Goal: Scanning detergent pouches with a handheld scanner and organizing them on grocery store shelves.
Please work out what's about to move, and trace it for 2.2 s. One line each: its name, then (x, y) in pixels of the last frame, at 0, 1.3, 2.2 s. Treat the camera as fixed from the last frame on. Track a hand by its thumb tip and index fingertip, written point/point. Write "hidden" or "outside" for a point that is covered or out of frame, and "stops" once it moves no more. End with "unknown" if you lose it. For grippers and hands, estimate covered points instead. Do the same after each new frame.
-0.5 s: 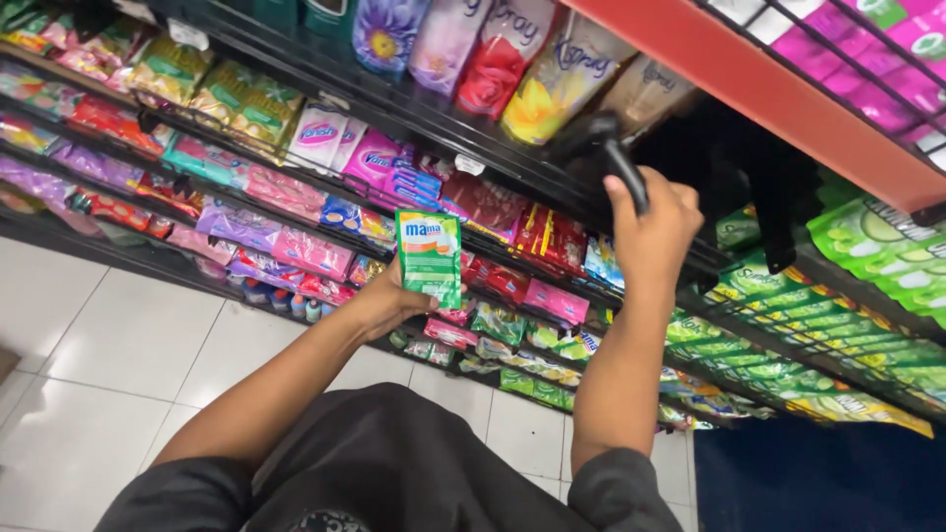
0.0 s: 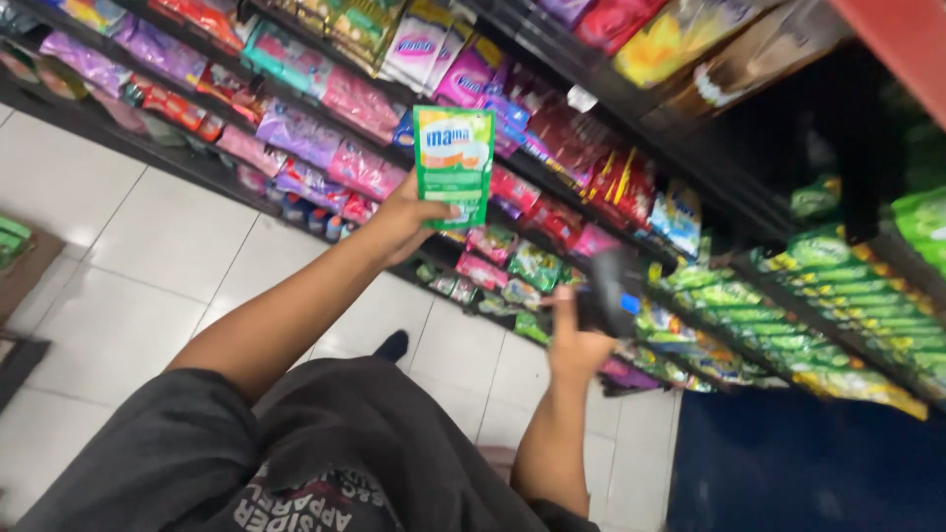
green Mama detergent pouch: (452, 166) (498, 128) (517, 211)
black handheld barcode scanner: (606, 296) (631, 214) (653, 91)
left hand: (455, 216)/(457, 162) (463, 114)/(525, 118) (532, 208)/(520, 186)
right hand: (564, 289)/(580, 285) (596, 233)/(644, 215) (652, 111)/(677, 85)

